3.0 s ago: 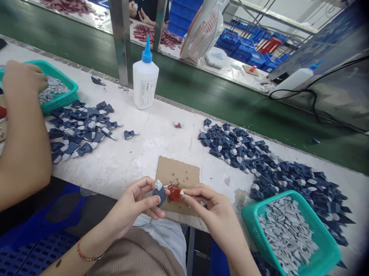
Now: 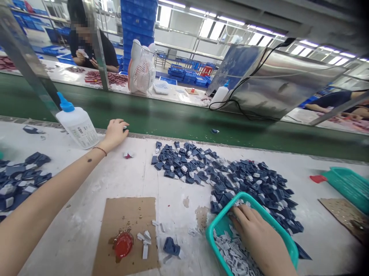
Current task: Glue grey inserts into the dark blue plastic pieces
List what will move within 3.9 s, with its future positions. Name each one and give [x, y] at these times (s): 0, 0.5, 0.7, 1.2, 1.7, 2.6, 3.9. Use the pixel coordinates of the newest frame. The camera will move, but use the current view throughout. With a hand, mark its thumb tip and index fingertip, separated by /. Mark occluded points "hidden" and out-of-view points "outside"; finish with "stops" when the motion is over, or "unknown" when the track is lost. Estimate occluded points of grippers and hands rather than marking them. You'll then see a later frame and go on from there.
dark blue plastic piece with grey tip: [125, 128] [109, 129] stops
dark blue plastic piece with grey tip: [155, 160] [154, 161] [148, 163] [138, 177] [113, 212] [109, 239] [92, 246]
small grey insert: hidden hidden hidden [179, 232] [168, 214] [175, 219] [114, 241]
left hand: [131, 129]/[131, 128] [153, 166]/[156, 163] [150, 169]/[148, 169] [139, 182]/[138, 181] [102, 213]/[111, 206] [91, 245]/[106, 226] [79, 245]/[90, 229]
right hand: [235, 214]/[232, 212] [227, 217]/[229, 220] [228, 222]/[231, 225] [183, 235]/[179, 232] [173, 217]/[169, 215] [178, 223]/[175, 220] [117, 243]/[115, 252]

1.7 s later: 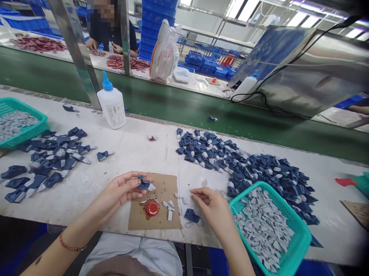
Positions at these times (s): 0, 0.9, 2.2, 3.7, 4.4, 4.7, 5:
dark blue plastic piece with grey tip: [144, 184] [143, 203] [129, 206] [149, 211] [147, 218] [147, 221] [147, 225]
small grey insert: [191, 192] [197, 197] [150, 204] [147, 209] [150, 209] [145, 216] [143, 221]
left hand: [143, 180]/[147, 177] [137, 201]/[144, 191] [127, 200]/[131, 191] [143, 217]/[147, 204] [139, 213]/[147, 210] [135, 213]/[146, 219] [136, 216]/[145, 224]
right hand: [196, 194]/[191, 194] [201, 200]/[196, 199] [153, 205]/[150, 212] [148, 211]/[145, 210] [152, 212]/[149, 211] [151, 219]/[143, 216] [149, 224]/[140, 221]

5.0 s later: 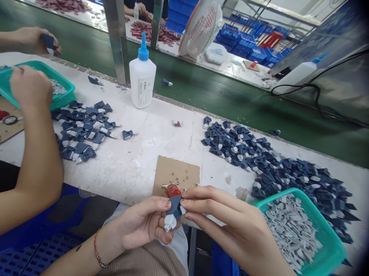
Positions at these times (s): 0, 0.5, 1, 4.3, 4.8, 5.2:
dark blue plastic piece with grey tip: [174, 210] [177, 217] [183, 219] hidden hidden hidden
dark blue plastic piece with grey tip: hidden hidden hidden [96, 33] outside [192, 94]
dark blue plastic piece with grey tip: [276, 132] [276, 132] [276, 132] [276, 132] [276, 132] [207, 89]
small grey insert: [183, 209] [183, 219] [187, 219] hidden hidden hidden
left hand: [170, 202]/[178, 211] [176, 211]/[180, 221] [184, 215]/[195, 223] [104, 19]/[104, 24] outside [203, 96]/[199, 94]
right hand: [189, 214]/[181, 209] [190, 218]/[182, 220] [188, 208]/[182, 203] unknown

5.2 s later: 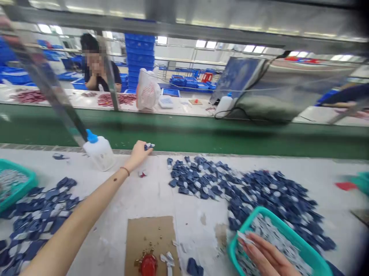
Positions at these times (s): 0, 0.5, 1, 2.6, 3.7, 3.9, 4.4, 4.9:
dark blue plastic piece with grey tip: [146, 147] [151, 154] [154, 195] [109, 226] [93, 275] [95, 275] outside outside
dark blue plastic piece with grey tip: [150, 146] [156, 154] [162, 193] [125, 214] stops
small grey insert: hidden [246, 246] [267, 251] hidden [164, 232] [163, 231] [140, 271] [141, 269]
left hand: [154, 147]/[152, 145] [158, 156]/[156, 156] [164, 195]/[164, 191] [120, 220]/[119, 219] [104, 260]/[113, 257] [103, 260]/[113, 246] [110, 273]/[114, 263] outside/[119, 267]

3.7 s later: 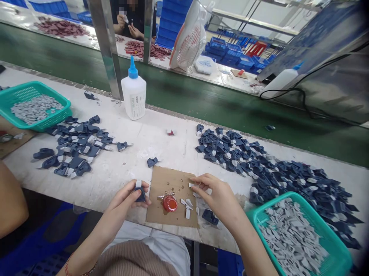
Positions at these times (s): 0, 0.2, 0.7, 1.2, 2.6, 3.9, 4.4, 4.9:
dark blue plastic piece with grey tip: [140, 192] [140, 192] [146, 199] [150, 204] [180, 211] [214, 100] stops
dark blue plastic piece with grey tip: [271, 127] [271, 127] [271, 127] [271, 127] [271, 127] [271, 127] [284, 102] [240, 132]
small grey insert: [191, 185] [190, 184] [171, 204] [172, 204] [180, 214] hidden hidden hidden
small grey insert: hidden hidden hidden hidden hidden [284, 217] [218, 195] [217, 197]
left hand: [143, 186]/[148, 188] [142, 185]/[148, 180] [149, 196]/[150, 192] [154, 201]/[154, 196] [181, 218]/[181, 195] [210, 112]/[210, 106] [214, 111]/[211, 107] [198, 129]/[202, 130]
right hand: [195, 186]/[190, 183] [193, 184]/[189, 186] [177, 205]/[171, 208] [173, 204]/[171, 213] [181, 213]/[183, 211] [282, 218]/[278, 217] [220, 198]/[215, 195] [224, 203]/[219, 195]

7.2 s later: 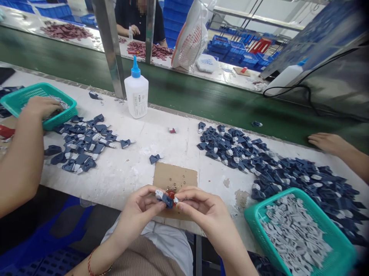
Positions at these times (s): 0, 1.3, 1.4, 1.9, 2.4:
dark blue plastic piece with grey tip: [165, 199] [187, 199] [187, 189] [174, 111] hidden
small grey insert: [176, 200] [189, 205] [187, 196] hidden hidden
left hand: [168, 201]/[166, 196] [190, 204]/[188, 188] [190, 191]/[187, 176] [178, 115]/[177, 110] [196, 107]/[195, 102]
right hand: [176, 202]/[175, 199] [197, 211]/[195, 207] [217, 214]/[212, 210] [277, 209]/[268, 210] [275, 211]/[263, 215]

